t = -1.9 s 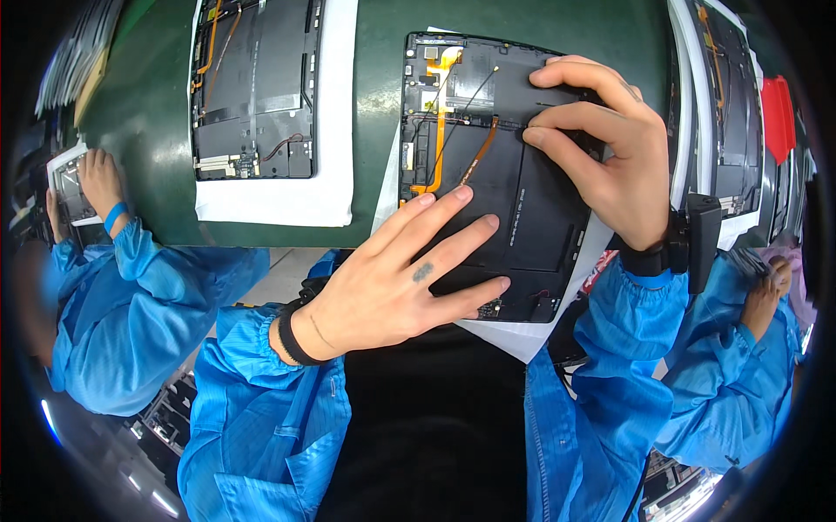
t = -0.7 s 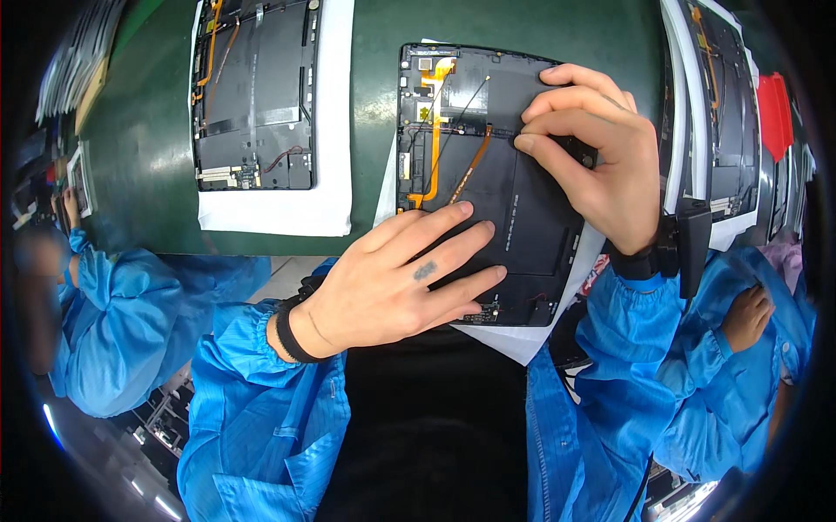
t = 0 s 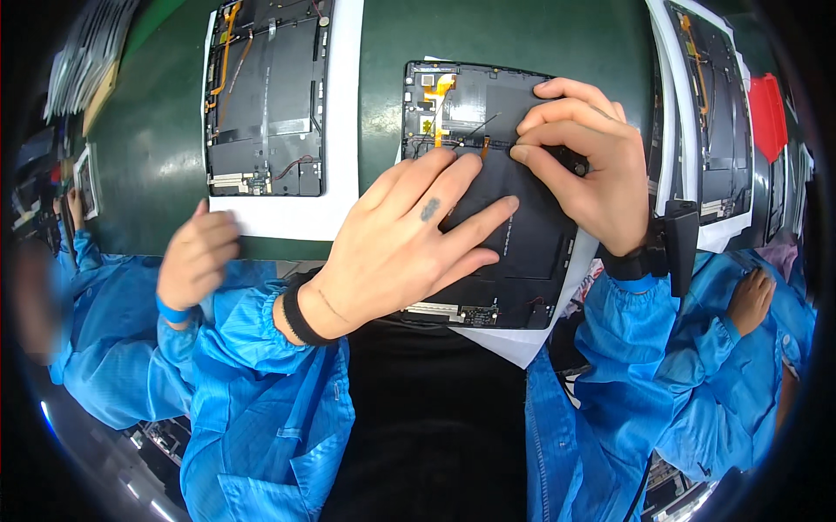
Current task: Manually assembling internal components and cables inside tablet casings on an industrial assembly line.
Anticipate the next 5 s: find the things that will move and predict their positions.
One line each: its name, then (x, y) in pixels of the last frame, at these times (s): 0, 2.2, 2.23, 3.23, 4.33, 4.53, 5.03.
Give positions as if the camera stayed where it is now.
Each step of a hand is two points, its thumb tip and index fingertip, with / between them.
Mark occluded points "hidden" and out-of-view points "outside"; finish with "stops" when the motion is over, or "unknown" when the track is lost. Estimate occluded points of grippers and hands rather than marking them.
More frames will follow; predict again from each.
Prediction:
black tablet casing on white sheet: (491, 196) (220, 68) (215, 73) (219, 86) stops
black tablet casing on white sheet: (716, 115) (716, 115) (716, 115) (716, 115) (726, 143) (639, 141) (472, 226)
left hand: (478, 260)/(509, 211) (186, 136)/(198, 120) (182, 144)/(194, 125) (377, 251)/(378, 228) (496, 298)/(527, 244) (558, 214)/(559, 152) (417, 271)/(420, 225)
right hand: (527, 150)/(532, 144) (681, 248)/(701, 228) (680, 246)/(701, 224) (666, 238)/(682, 213) (701, 270)/(712, 262) (562, 305)/(571, 318) (497, 195)/(500, 173)

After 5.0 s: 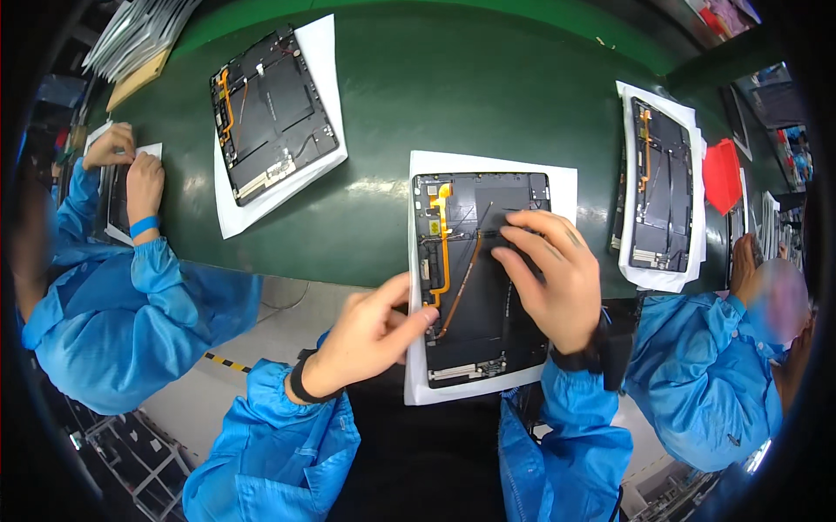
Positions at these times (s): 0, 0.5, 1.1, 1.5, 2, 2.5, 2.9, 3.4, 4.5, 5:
black tablet casing on white sheet: (483, 277) (482, 269) (479, 267) (479, 267) (479, 267) (479, 267) (479, 267) (479, 267) (477, 265) (475, 261)
white adhesive backing strip: hidden hidden (461, 308) (454, 310) (461, 306) (481, 287) hidden hidden hidden hidden
left hand: (430, 319)/(432, 281) (433, 312)/(442, 267) (442, 344)/(459, 348) (444, 340)/(453, 331) (444, 334)/(460, 319) (435, 334)/(449, 321) (431, 329)/(440, 321) (442, 327)/(442, 316) (435, 323)/(442, 293) (450, 308)/(454, 269)
right hand: (506, 251)/(510, 232) (484, 246)/(480, 224) (473, 341)/(471, 332) (491, 318)/(490, 304) (471, 330)/(471, 313) (514, 279)/(513, 277) (621, 349)/(627, 337) (460, 334)/(456, 305) (488, 247)/(495, 236) (494, 255)/(501, 244)

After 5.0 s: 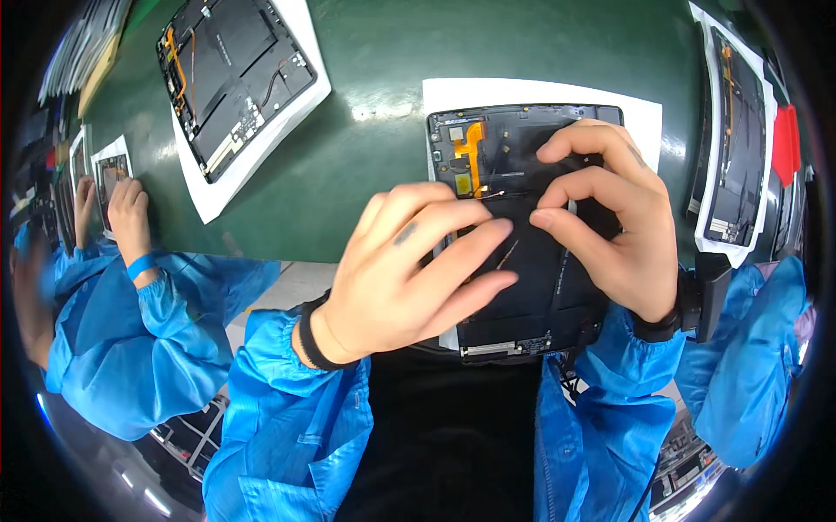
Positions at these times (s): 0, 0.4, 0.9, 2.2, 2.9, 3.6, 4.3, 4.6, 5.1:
black tablet casing on white sheet: (525, 226) (527, 225) (530, 231) (535, 227) (531, 226) (532, 225) (544, 217) (541, 226) (539, 232)
left hand: (491, 282)/(497, 238) (506, 246)/(510, 231) (469, 277)/(490, 253) (476, 293)/(505, 270) (477, 301)/(501, 265) (493, 293)/(516, 237) (505, 280)/(535, 212) (505, 279)/(538, 209) (494, 271)/(526, 207)
right hand: (551, 216)/(561, 204) (551, 251)/(548, 206) (554, 210)/(561, 200) (559, 196)/(567, 189) (555, 193)/(561, 184) (550, 194)/(558, 184) (556, 186)/(562, 176) (594, 176)/(606, 163) (575, 174)/(590, 157)

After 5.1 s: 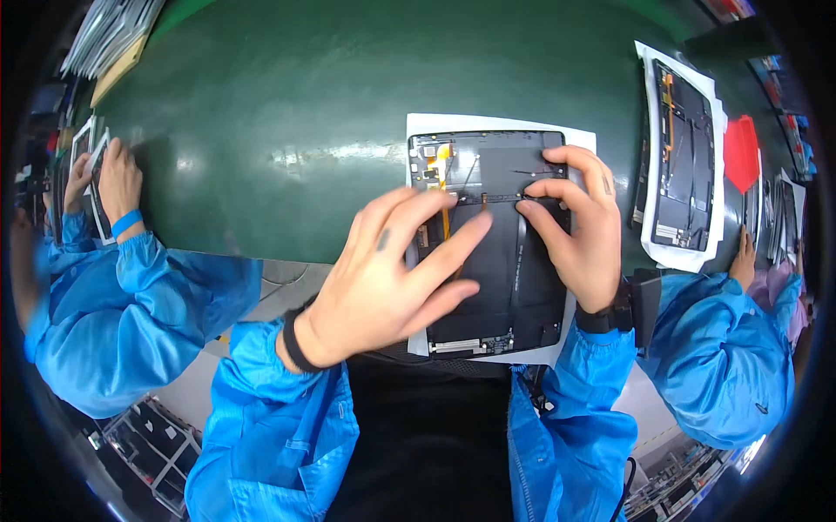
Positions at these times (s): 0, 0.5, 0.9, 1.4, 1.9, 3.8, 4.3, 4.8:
white adhesive backing strip: hidden (520, 303) (514, 306) (539, 335) hidden hidden hidden hidden
left hand: (458, 288)/(479, 225) (506, 330)/(529, 319) (494, 344)/(519, 321) (485, 379)/(514, 363) (460, 413)/(495, 402) (449, 366)/(489, 339) stops
right hand: (527, 210)/(538, 193) (505, 338)/(514, 338) (517, 336)/(526, 323) (550, 331)/(558, 326) (638, 324)/(645, 309) (511, 208)/(519, 194) (509, 207)/(518, 194) (507, 208)/(512, 195)

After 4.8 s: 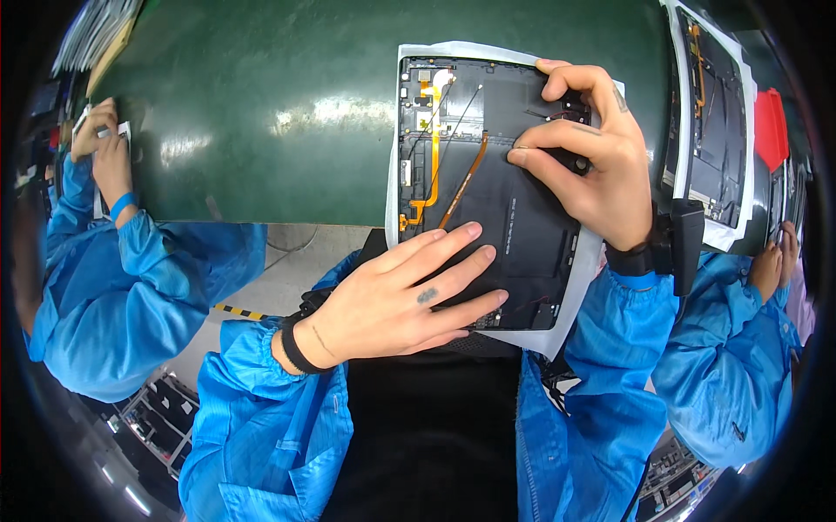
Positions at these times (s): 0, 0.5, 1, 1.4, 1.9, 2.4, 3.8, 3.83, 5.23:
left hand: (455, 332)/(501, 302) (467, 339)/(503, 295) (470, 333)/(501, 291) (466, 333)/(497, 293) (464, 334)/(496, 299) (462, 336)/(494, 302) (458, 314)/(491, 282) (457, 311)/(490, 278) (474, 217)/(506, 154)
right hand: (523, 158)/(529, 144) (525, 157)/(532, 144) (528, 161)/(538, 144) (524, 163)/(533, 145) (520, 165)/(530, 151) (518, 162)/(528, 149) (519, 159)/(529, 144) (519, 158)/(529, 143) (556, 113)/(551, 97)

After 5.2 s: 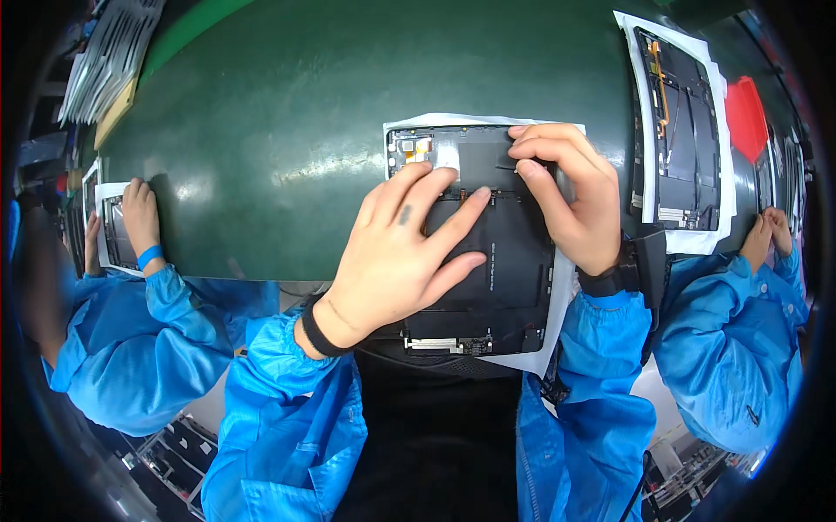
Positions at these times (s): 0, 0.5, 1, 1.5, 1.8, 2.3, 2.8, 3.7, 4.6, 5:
black tablet casing on white sheet: (474, 239) (470, 238) (466, 239) (362, 164) (283, 122) stops
black tablet casing on white sheet: (682, 133) (682, 133) (682, 133) (682, 133) (682, 133) (691, 132) (713, 134) (463, 262) (457, 253) (457, 253)
left hand: (464, 262)/(484, 205) (392, 317)/(391, 277) (422, 307)/(424, 308) (291, 205)/(293, 182) (207, 206)/(205, 178) (471, 306)/(481, 287) (524, 354)/(546, 329) (391, 317)/(385, 282) (419, 319)/(431, 306) (419, 317)/(424, 304)
right hand: (524, 163)/(518, 149) (581, 151)/(570, 141) (582, 150)/(574, 128) (584, 156)/(578, 136) (645, 251)/(652, 238) (682, 242)/(682, 223) (736, 263)/(733, 243) (458, 216)/(461, 194) (435, 309)/(429, 292) (436, 311)/(432, 299)

